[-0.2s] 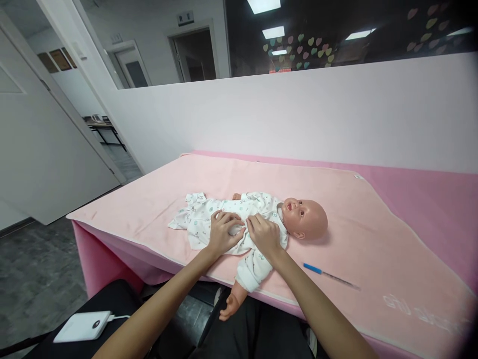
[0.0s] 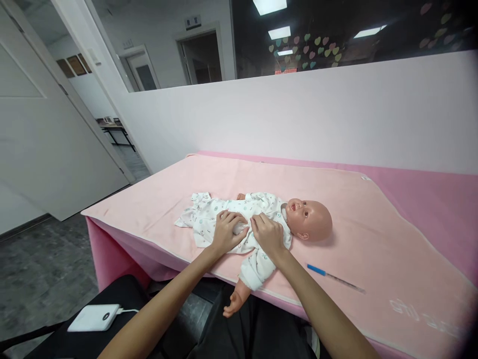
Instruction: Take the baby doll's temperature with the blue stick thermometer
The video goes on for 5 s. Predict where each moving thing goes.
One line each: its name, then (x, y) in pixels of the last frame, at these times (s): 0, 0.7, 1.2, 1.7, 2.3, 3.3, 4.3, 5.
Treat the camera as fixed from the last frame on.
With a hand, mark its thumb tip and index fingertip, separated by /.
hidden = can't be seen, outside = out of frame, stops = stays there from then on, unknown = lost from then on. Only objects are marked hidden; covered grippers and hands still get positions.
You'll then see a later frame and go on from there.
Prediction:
blue stick thermometer: (335, 278) (335, 278) (335, 278) (335, 278) (335, 278) (353, 261) (304, 227) (299, 215)
left hand: (247, 227)/(246, 223) (239, 186)/(239, 183) (248, 188)/(250, 188) (252, 191)/(254, 191) (255, 194)/(256, 194) (253, 208)/(262, 204) (257, 205)/(263, 198) (258, 202)/(263, 197)
right hand: (253, 219)/(255, 221) (255, 217)/(255, 218) (256, 217)/(255, 219) (256, 218)/(255, 220) (256, 217)/(254, 217) (367, 273)/(362, 288) (315, 218)/(317, 217) (296, 205)/(298, 205)

